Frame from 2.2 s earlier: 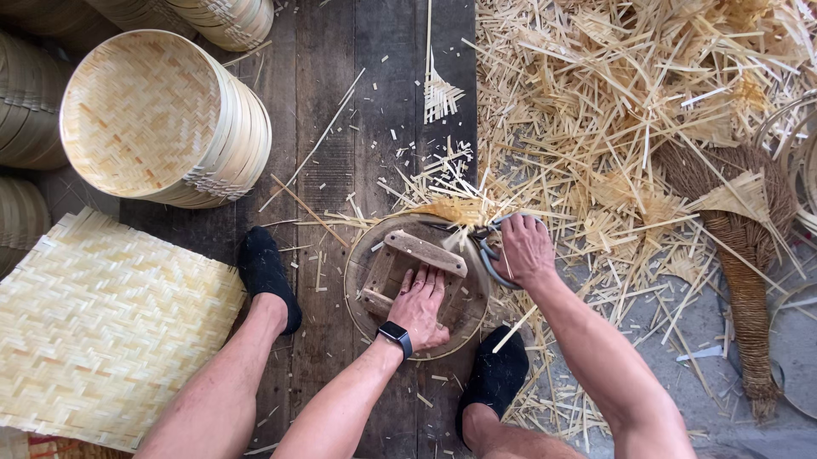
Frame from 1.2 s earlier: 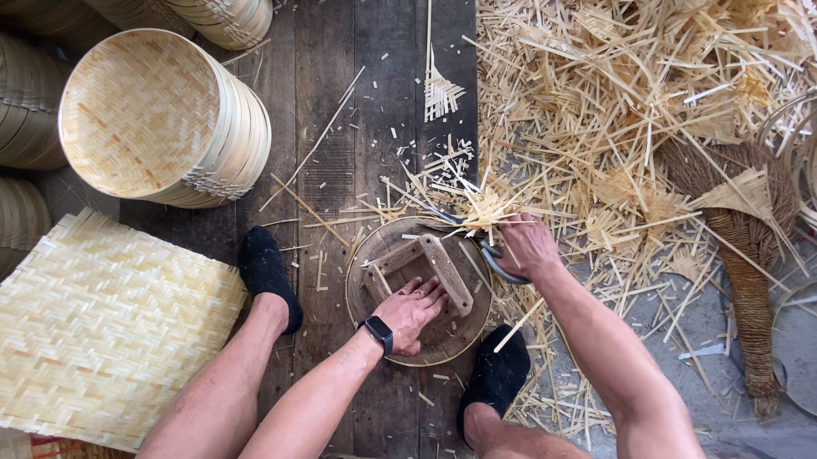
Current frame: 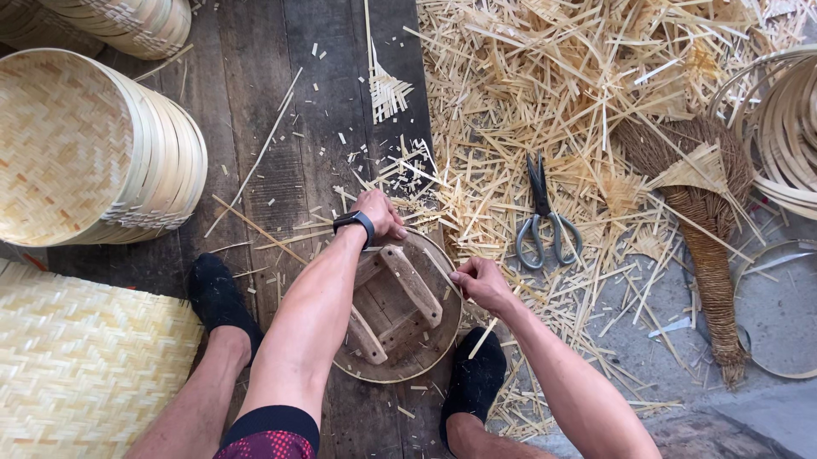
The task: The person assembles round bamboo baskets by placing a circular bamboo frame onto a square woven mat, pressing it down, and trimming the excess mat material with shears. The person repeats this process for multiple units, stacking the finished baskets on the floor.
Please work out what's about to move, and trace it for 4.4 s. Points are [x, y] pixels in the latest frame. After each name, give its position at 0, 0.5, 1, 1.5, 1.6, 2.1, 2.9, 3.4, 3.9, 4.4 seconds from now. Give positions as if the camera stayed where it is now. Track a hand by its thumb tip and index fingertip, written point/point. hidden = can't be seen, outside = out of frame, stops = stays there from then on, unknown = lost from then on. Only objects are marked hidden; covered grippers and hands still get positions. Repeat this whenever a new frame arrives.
round wooden stool: [393, 305] [382, 296] [379, 293] [378, 253] [382, 242] [393, 238] [445, 238] [430, 238] [455, 238] [456, 251]
round woven bamboo basket: [393, 307] [382, 299] [379, 296] [378, 256] [382, 244] [392, 240] [418, 219] [301, 181] [382, 239] [377, 217]
left hand: [404, 235]/[396, 225] [330, 255]/[320, 250] [313, 303]/[314, 312] [360, 315]/[354, 316] [374, 306]/[371, 307] [376, 287]/[364, 289] [375, 253]/[358, 206] [187, 180]/[202, 179] [330, 201]/[300, 182] [434, 287]/[430, 259]
right hand: [451, 273]/[458, 279] [499, 245]/[512, 233] [440, 298]/[442, 295] [445, 277]/[445, 273] [451, 267]/[453, 267] [465, 262]/[475, 255] [501, 218]/[455, 196] [502, 231]/[454, 226] [490, 272]/[474, 274] [473, 281]/[469, 272]

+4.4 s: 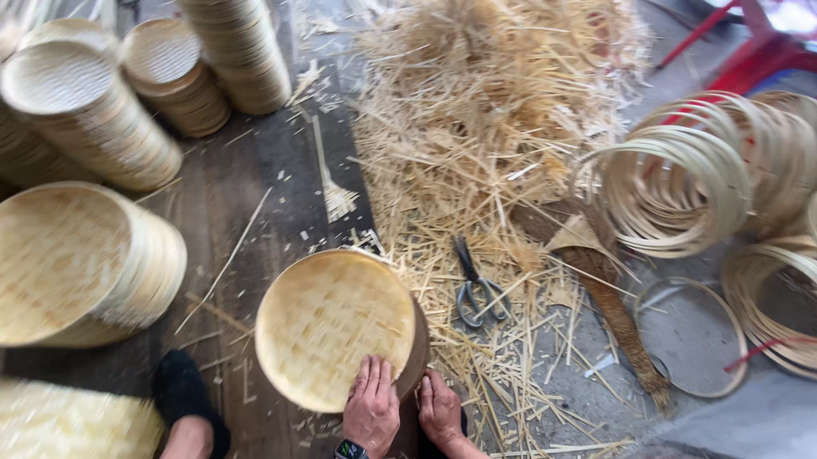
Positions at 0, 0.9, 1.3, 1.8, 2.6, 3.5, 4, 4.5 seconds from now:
round wooden stool: [406, 351] [359, 348] [359, 348] [359, 348] [359, 348] hidden hidden hidden
round woven bamboo basket: [336, 329] [319, 296] [266, 259] outside [26, 272] stops
square woven bamboo mat: [74, 423] [74, 423] [74, 423] [74, 423] outside [331, 361] [355, 357] [336, 347]
left hand: [392, 389]/[385, 363] [342, 372]/[344, 351] [259, 345]/[265, 334] [74, 320]/[81, 297] outside outside [301, 382]/[289, 377] [294, 380]/[283, 377]
right hand: [426, 379]/[421, 373] [420, 380]/[417, 378] [422, 381]/[419, 380] [424, 373]/[420, 372] [424, 375]/[419, 378] [431, 323]/[431, 325] [440, 355]/[443, 350] [365, 390]/[361, 351]

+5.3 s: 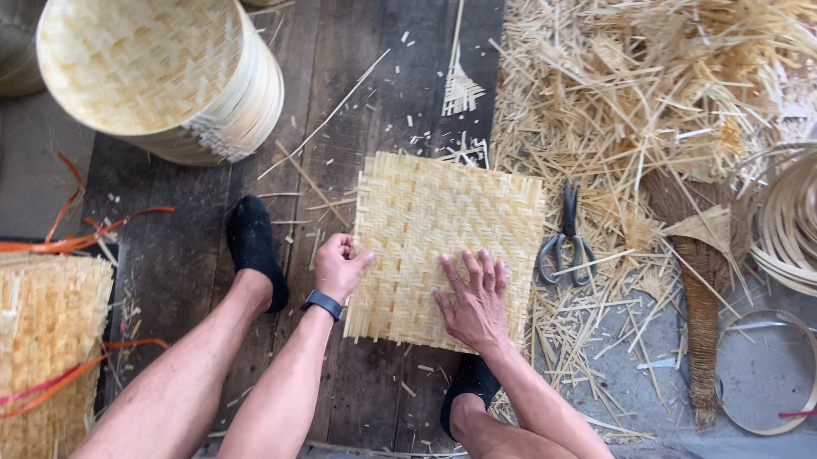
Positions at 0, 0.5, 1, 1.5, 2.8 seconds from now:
square woven bamboo mat: [444, 252] [451, 257] [477, 251] stops
thin bamboo hoop: [766, 372] [766, 372] [780, 374] [793, 386] [506, 310]
left hand: [372, 253]/[358, 243] [351, 248]/[337, 231] [309, 206]/[261, 187] [322, 197]/[288, 174] [550, 267]/[540, 243]
right hand: [437, 295]/[445, 258] [650, 308]/[661, 299] [724, 387]/[751, 383] [751, 377]/[748, 381] [580, 289]/[596, 252]

